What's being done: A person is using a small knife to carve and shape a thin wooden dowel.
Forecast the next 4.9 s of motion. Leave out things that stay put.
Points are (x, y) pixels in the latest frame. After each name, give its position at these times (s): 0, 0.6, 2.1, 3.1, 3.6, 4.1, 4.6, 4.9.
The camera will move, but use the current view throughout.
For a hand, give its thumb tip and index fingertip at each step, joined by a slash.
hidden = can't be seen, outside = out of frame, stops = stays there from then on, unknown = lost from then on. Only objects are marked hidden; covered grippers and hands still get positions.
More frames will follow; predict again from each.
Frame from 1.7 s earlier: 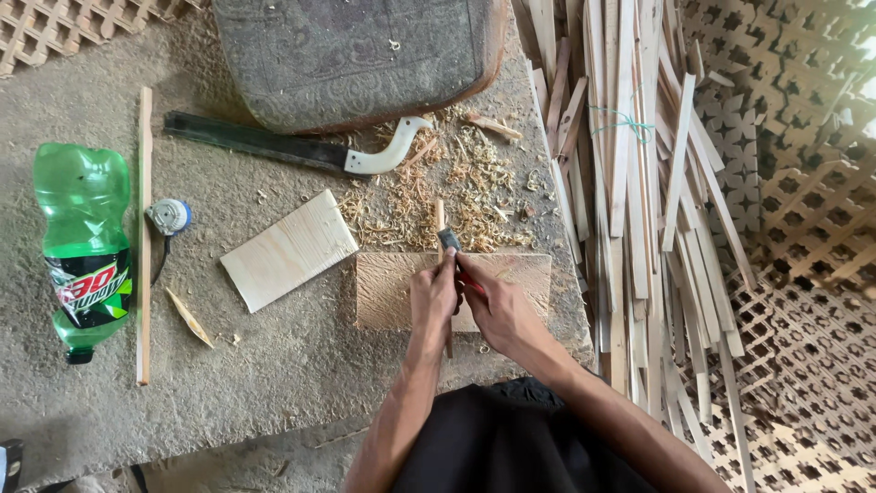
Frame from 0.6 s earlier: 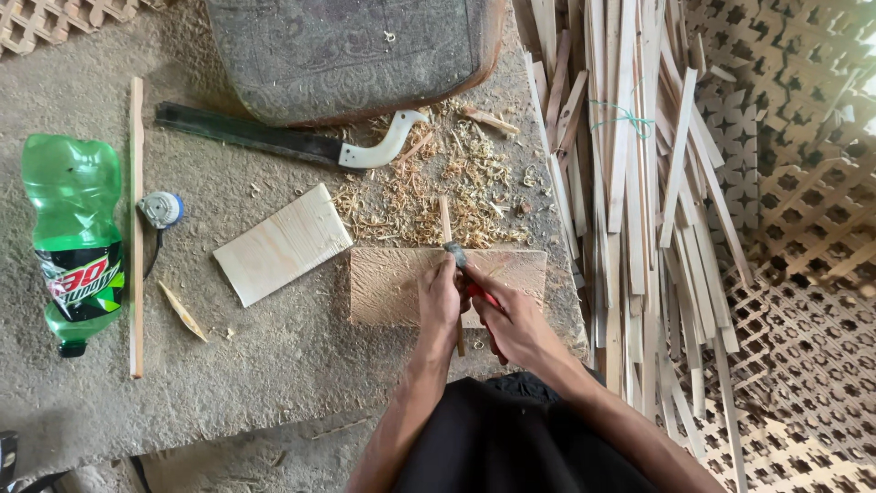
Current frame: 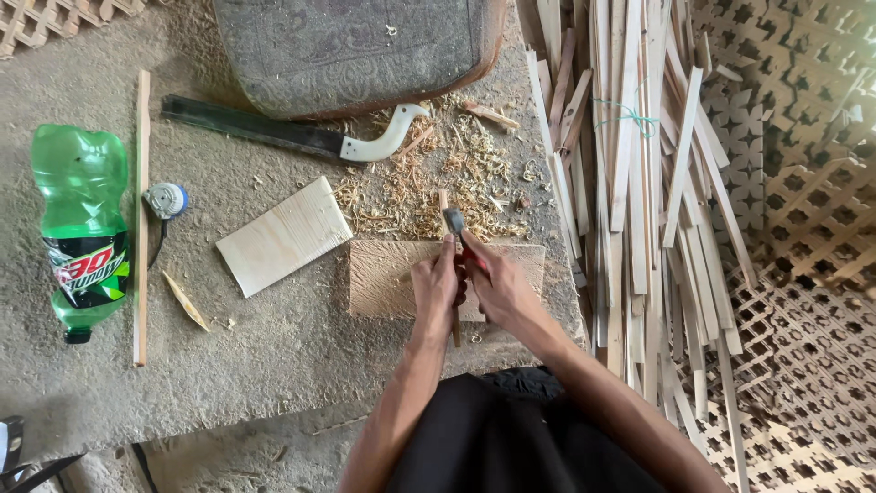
small red-handled knife: (472, 256) (480, 273) (470, 273) (471, 266) (466, 257) (468, 276) (462, 275) (464, 259)
left hand: (441, 241)/(458, 266) (450, 241)/(465, 264) (448, 247)/(462, 276) (445, 241)/(445, 273) (432, 236)/(453, 266) (432, 241)/(451, 270) (443, 234)/(449, 258) (451, 232)/(444, 248)
right hand: (473, 265)/(465, 236) (480, 279)/(471, 256) (470, 278)/(461, 254) (474, 273)/(465, 249) (462, 263)/(455, 238) (466, 281)/(460, 258) (457, 281)/(452, 255) (460, 264)/(455, 237)

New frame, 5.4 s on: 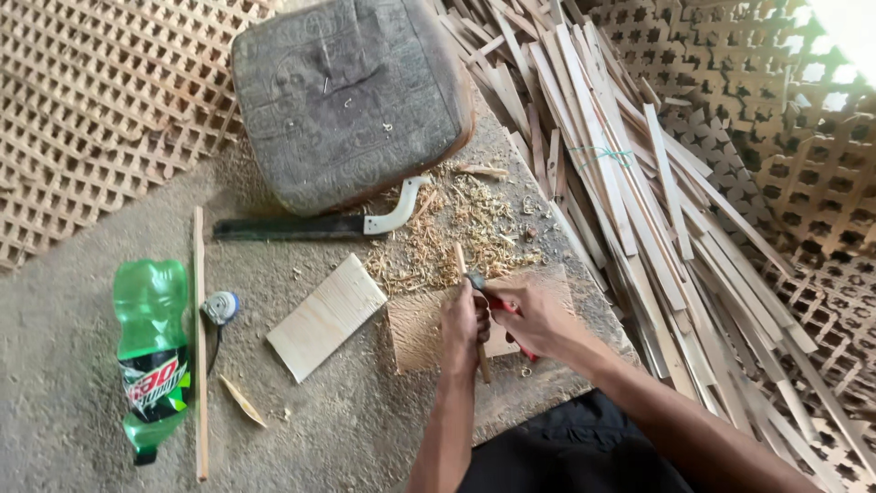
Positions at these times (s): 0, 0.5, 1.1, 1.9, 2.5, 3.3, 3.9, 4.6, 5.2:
small red-handled knife: (502, 308) (499, 307) (497, 306) (494, 287) (496, 311) (492, 304) (497, 308) (488, 305) (489, 297)
left hand: (462, 270)/(485, 304) (473, 284)/(489, 315) (472, 287)/(488, 322) (463, 286)/(486, 311) stops
right hand: (492, 311)/(488, 295) (493, 313)/(488, 298) (491, 310)/(486, 288) (492, 293)/(481, 270) (490, 314)/(474, 282) (487, 313)/(472, 279) (490, 308)/(478, 285) (484, 314)/(470, 281) (488, 301)/(469, 273)

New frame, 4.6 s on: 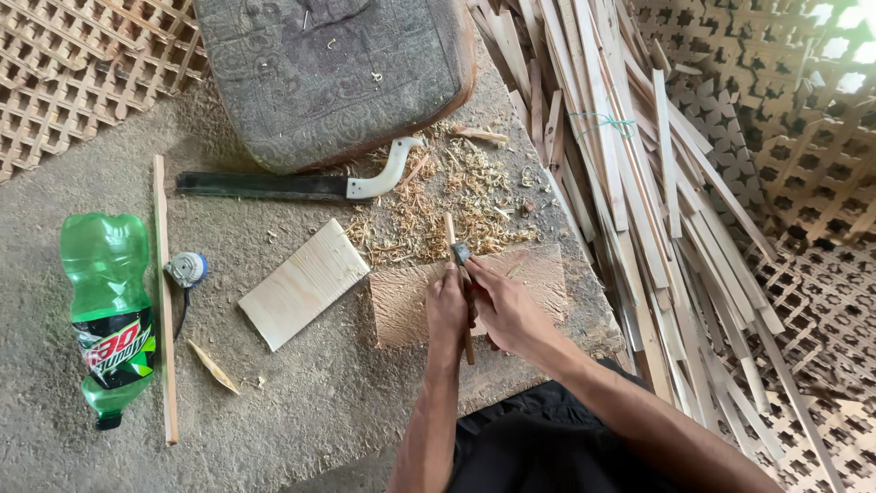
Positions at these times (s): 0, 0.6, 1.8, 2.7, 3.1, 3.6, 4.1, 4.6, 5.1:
small red-handled knife: (479, 289) (480, 279) (476, 265) (489, 278) (491, 252) (498, 269) (496, 270) (495, 271) (502, 260)
right hand: (474, 299)/(461, 261) (478, 284)/(460, 251) (470, 266)/(457, 233) (490, 286)/(474, 248) (485, 256)/(469, 228) (498, 277)/(479, 247) (497, 286)/(477, 253) (493, 284)/(476, 247) (494, 261)/(477, 236)

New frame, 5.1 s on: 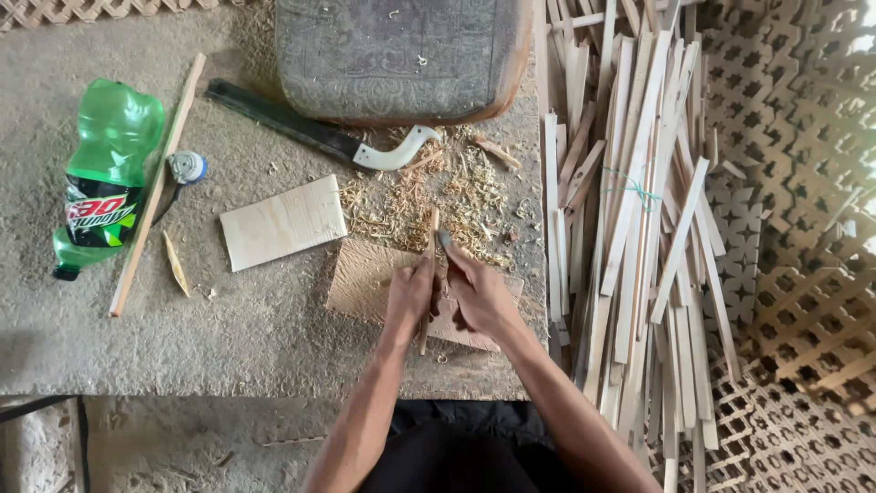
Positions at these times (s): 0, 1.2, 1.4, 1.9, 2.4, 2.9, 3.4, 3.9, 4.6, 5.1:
thin wooden dowel: (428, 281) (426, 277) (427, 265) (424, 257) stops
small red-handled knife: (458, 277) (463, 282) (480, 292) (471, 287) (451, 285) (444, 276) (446, 270) (449, 251) (445, 274) (446, 275)
left hand: (426, 259)/(437, 293) (437, 281)/(442, 284) (434, 284)/(427, 245) (434, 268)/(424, 235) (427, 262)/(422, 233) (426, 263)/(423, 241) (428, 261)/(426, 244) (429, 260)/(427, 240) (431, 262)/(425, 247) (431, 261)/(416, 232)
right hand: (450, 275)/(446, 245) (459, 281)/(456, 258) (464, 304)/(477, 261) (460, 300)/(461, 258) (446, 284)/(443, 257) (435, 285)/(432, 253) (441, 286)/(433, 244) (442, 252)/(437, 227) (440, 285)/(435, 248) (439, 286)/(434, 248)

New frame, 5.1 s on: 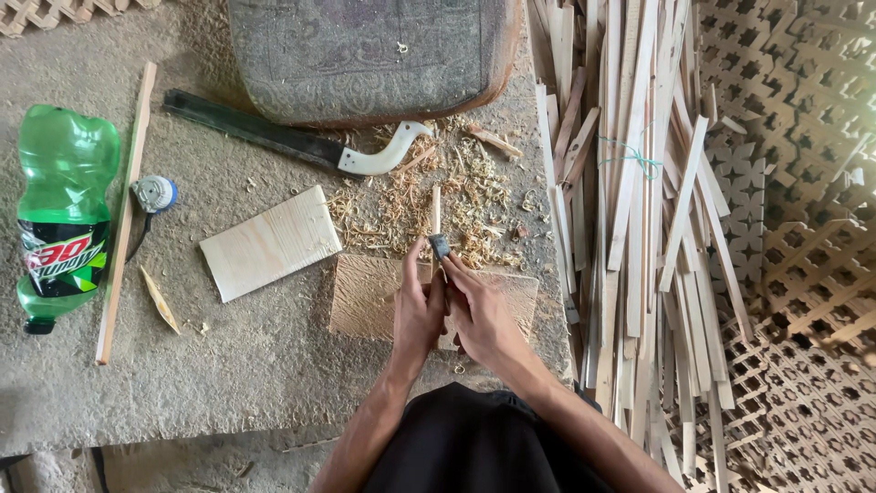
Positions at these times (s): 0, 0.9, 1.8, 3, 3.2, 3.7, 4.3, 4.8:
small red-handled knife: (458, 288) (458, 281) (452, 264) (459, 285) (458, 274) (454, 260) (470, 289) (480, 304)
left hand: (439, 272)/(418, 241) (437, 274)/(433, 238) (433, 268)/(420, 224) (430, 274)/(429, 242) (434, 273)/(430, 240) (435, 262)/(436, 235) (431, 266)/(427, 242) (436, 265)/(424, 247)
right hand: (452, 301)/(441, 259) (455, 296)/(445, 251) (448, 275)/(439, 234) (453, 296)/(440, 256) (456, 292)/(442, 244) (448, 277)/(438, 232) (467, 299)/(460, 266) (477, 311)/(468, 278)

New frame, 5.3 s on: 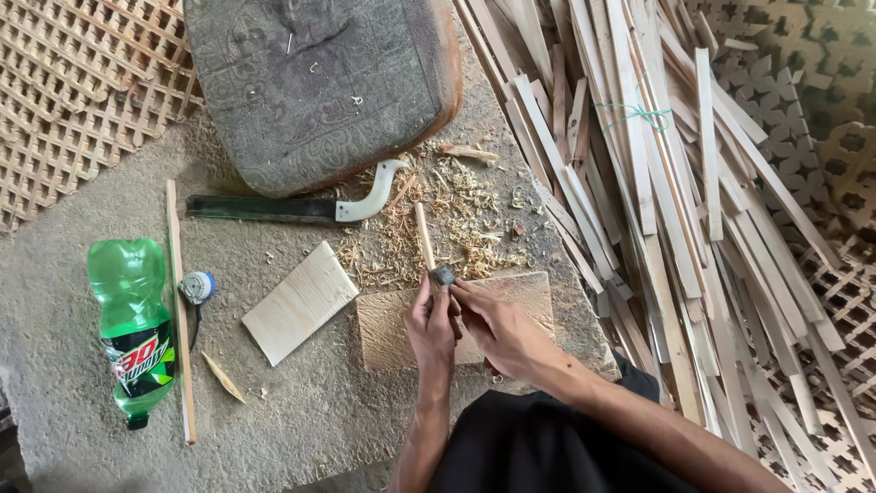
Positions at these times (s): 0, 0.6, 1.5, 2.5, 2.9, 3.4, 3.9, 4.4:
small red-handled knife: (472, 311) (472, 306) (462, 298) (460, 316) (460, 312) (460, 310) (458, 308) (454, 288)
left hand: (442, 291)/(429, 271) (444, 289)/(425, 272) (435, 279)/(428, 270) (421, 290)/(426, 276) (429, 290)/(428, 274) (431, 287)/(430, 274) (429, 283)/(439, 284) (428, 290)/(431, 277)
right hand: (466, 321)/(448, 285) (468, 319)/(449, 284) (461, 312)/(441, 276) (452, 323)/(441, 290) (452, 321)/(437, 285) (454, 320)/(438, 287) (450, 318)/(436, 282) (456, 302)/(433, 263)

